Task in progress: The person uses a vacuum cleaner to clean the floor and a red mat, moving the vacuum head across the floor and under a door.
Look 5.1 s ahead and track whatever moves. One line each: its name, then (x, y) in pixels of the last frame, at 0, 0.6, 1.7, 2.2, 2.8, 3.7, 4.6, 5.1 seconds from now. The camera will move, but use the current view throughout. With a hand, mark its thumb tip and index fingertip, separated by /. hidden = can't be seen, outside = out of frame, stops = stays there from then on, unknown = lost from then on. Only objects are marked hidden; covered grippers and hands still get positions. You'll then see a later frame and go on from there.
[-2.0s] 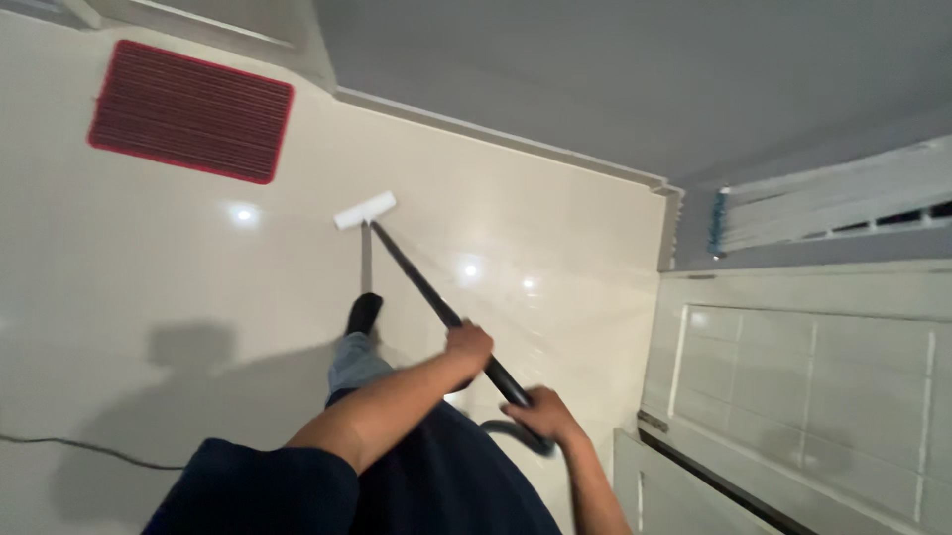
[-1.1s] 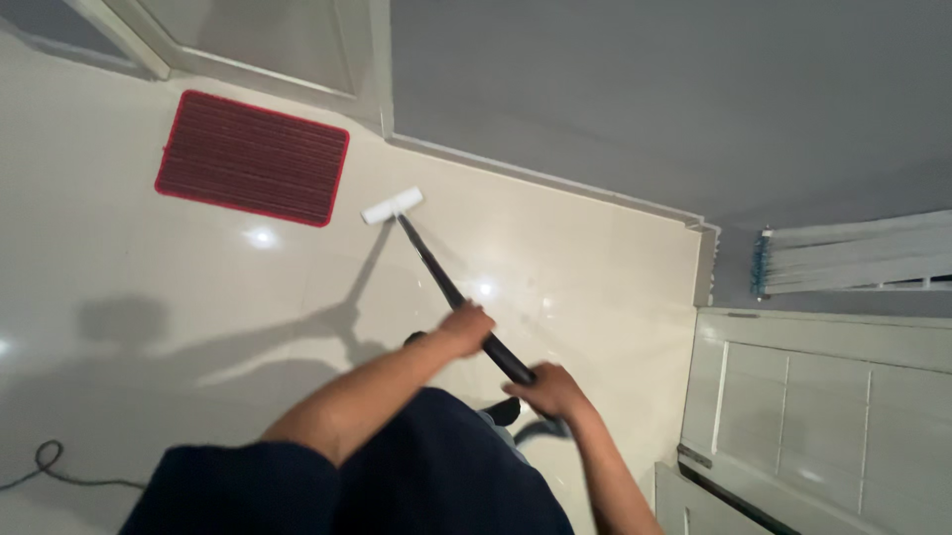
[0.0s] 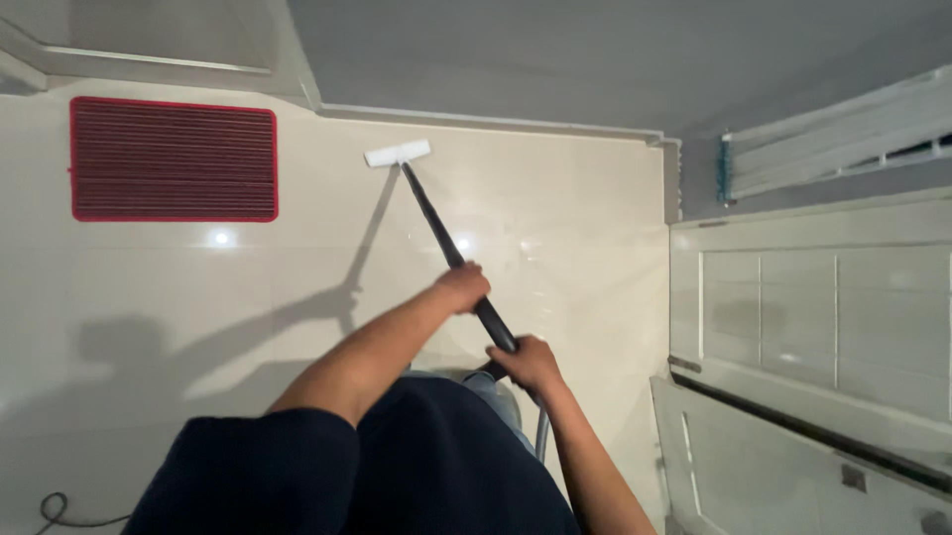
black vacuum wand with white floor head: (449, 250) (477, 248) (510, 278) (546, 263) (605, 266) (643, 281) (748, 232) (786, 238)
left hand: (474, 313)/(477, 303) (488, 286)/(498, 277) (541, 327)/(497, 290) (572, 301)/(531, 268) (623, 296)/(579, 260) (662, 322)/(621, 286) (762, 265)/(722, 229) (803, 268)/(759, 236)
right hand: (488, 353)/(506, 367) (498, 329)/(504, 345) (544, 366)/(551, 390) (583, 344)/(592, 366) (639, 334)/(649, 361) (680, 365)/(687, 390) (794, 301)/(797, 328) (858, 306)/(860, 336)

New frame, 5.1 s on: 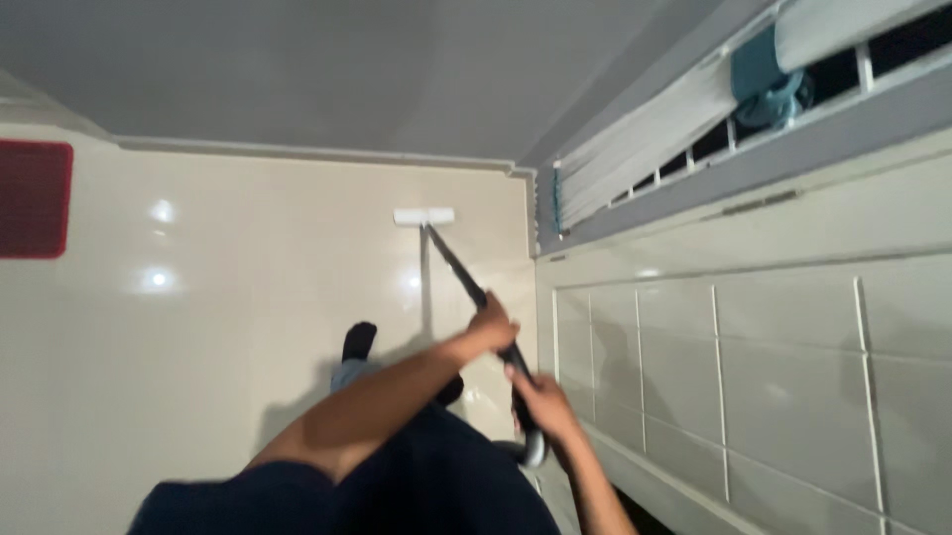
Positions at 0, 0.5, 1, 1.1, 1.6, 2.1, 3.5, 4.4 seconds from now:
black vacuum wand with white floor head: (476, 294) (487, 326) (494, 321) (501, 332) (508, 325) (480, 325) (504, 349) (480, 345)
left hand: (517, 323)/(481, 289) (527, 374)/(490, 343) (540, 360)/(497, 331) (550, 369)/(504, 341) (559, 350)/(508, 330) (526, 336)/(475, 321) (558, 358)/(507, 349) (513, 349)/(469, 340)
right hand: (508, 370)/(518, 402) (530, 421)/(541, 443) (549, 410)/(564, 432) (561, 417)/(571, 436) (584, 393)/(601, 408) (555, 379)/(578, 393) (591, 402)/(614, 417) (550, 400)/(577, 409)

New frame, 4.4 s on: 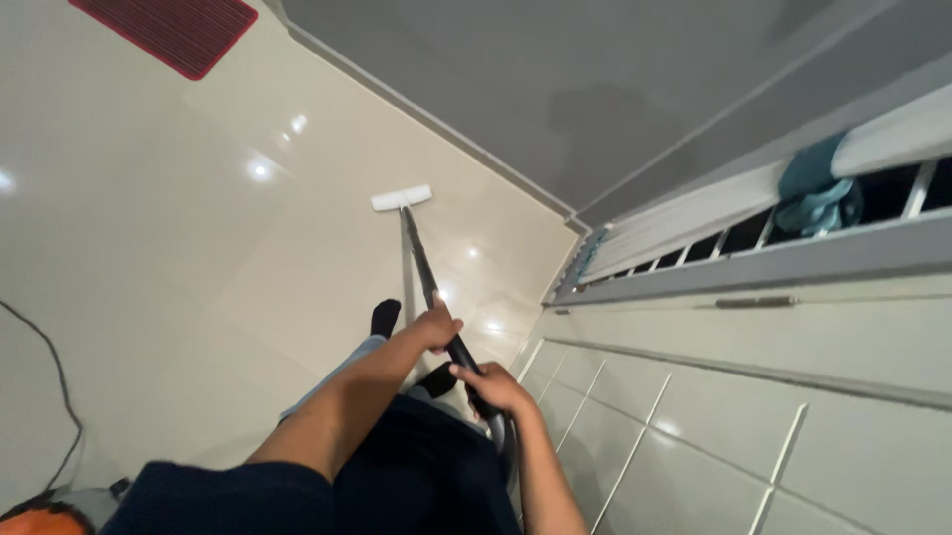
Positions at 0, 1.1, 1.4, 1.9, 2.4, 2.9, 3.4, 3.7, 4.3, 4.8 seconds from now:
black vacuum wand with white floor head: (431, 293) (438, 300) (435, 277) (415, 253) (429, 269) (458, 296) (467, 322) (476, 288) (464, 278) (446, 278)
left hand: (460, 321)/(429, 293) (469, 331)/(441, 295) (461, 312)/(438, 276) (441, 301)/(415, 267) (449, 307)/(417, 283) (492, 321)/(462, 300) (495, 357)/(460, 330) (512, 310)/(482, 299) (488, 313)/(451, 286) (476, 315)/(436, 287)
right hand: (456, 368)/(475, 394) (460, 375)/(469, 409) (443, 355)/(458, 393) (421, 334)/(427, 363) (431, 365)/(441, 378) (479, 380)/(490, 399) (482, 415)/(496, 435) (504, 372)/(521, 388) (476, 376)/(487, 389) (461, 364)/(470, 374)

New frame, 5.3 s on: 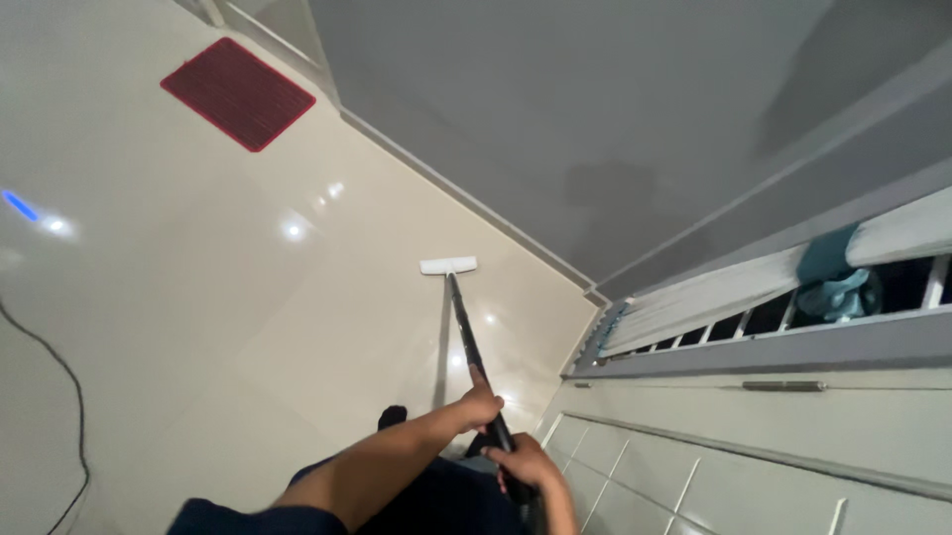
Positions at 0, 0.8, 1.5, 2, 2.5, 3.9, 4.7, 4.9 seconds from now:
black vacuum wand with white floor head: (472, 352) (438, 369) (408, 360) (372, 357) (375, 360) (444, 398) (412, 372) (437, 389)
left hand: (500, 400)/(462, 369) (474, 415)/(435, 383) (448, 403)/(403, 374) (414, 405)/(369, 384) (429, 404)/(390, 381) (489, 433)/(449, 405) (439, 413)/(404, 385) (470, 440)/(438, 414)
right hand: (485, 453)/(498, 465) (460, 478)/(472, 487) (432, 470)/(439, 478) (403, 464)/(411, 468) (401, 467)/(410, 476) (482, 495)/(496, 497) (441, 473)/(456, 464) (468, 501)/(480, 499)

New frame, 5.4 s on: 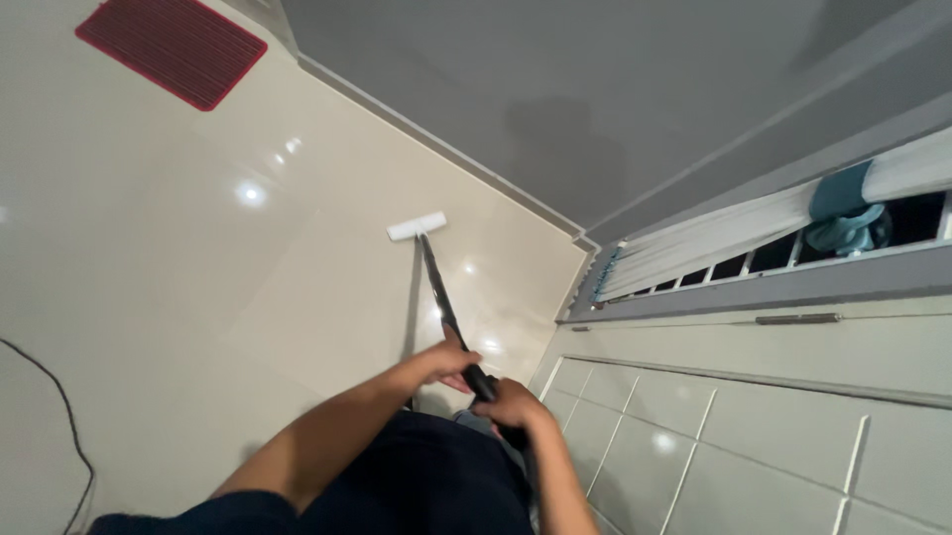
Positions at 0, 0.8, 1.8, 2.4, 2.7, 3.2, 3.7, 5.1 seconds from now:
black vacuum wand with white floor head: (448, 315) (487, 349) (539, 370) (553, 354) (560, 321) (549, 289) (565, 294) (652, 340)
left hand: (480, 358)/(451, 340) (518, 405)/(481, 363) (554, 435)/(523, 382) (563, 406)/(533, 354) (567, 375)/(542, 328) (548, 354)/(525, 300) (573, 360)/(549, 305) (659, 404)/(629, 342)
right hand: (477, 412)/(489, 409) (509, 466)/(517, 471) (530, 488)/(537, 501) (543, 457)/(547, 469) (541, 413)/(546, 428) (515, 386)/(517, 401) (540, 390)/(547, 391) (635, 438)/(636, 446)

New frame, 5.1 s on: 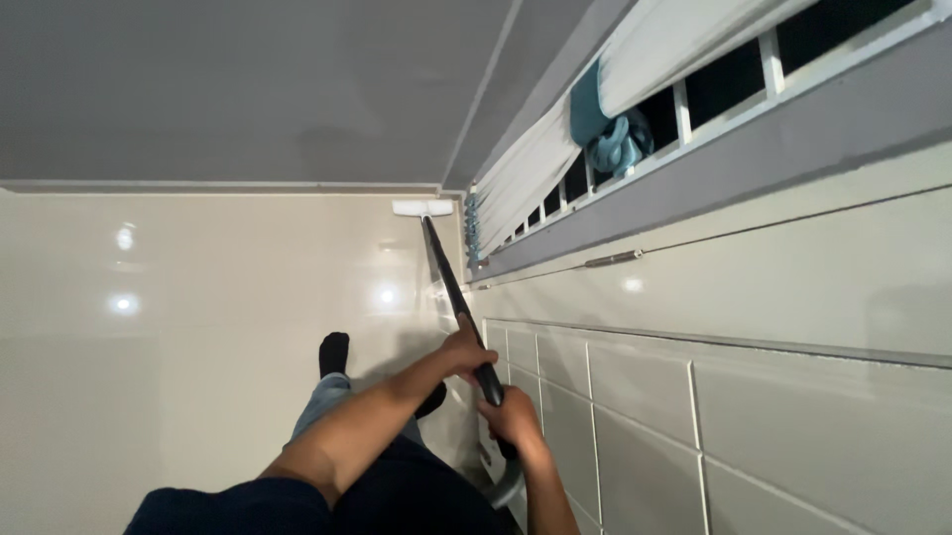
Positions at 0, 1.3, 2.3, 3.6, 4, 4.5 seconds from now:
black vacuum wand with white floor head: (458, 305) (499, 430) (471, 407) (388, 353) (345, 338) (287, 306)
left hand: (494, 357)/(451, 314) (515, 520)/(528, 479) (487, 453)/(498, 449) (411, 398)/(416, 390) (379, 382)/(380, 375) (322, 341)/(321, 339)
right hand: (482, 405)/(489, 409) outside outside (440, 482)/(454, 483) (404, 460)/(417, 461) (355, 414)/(369, 411)

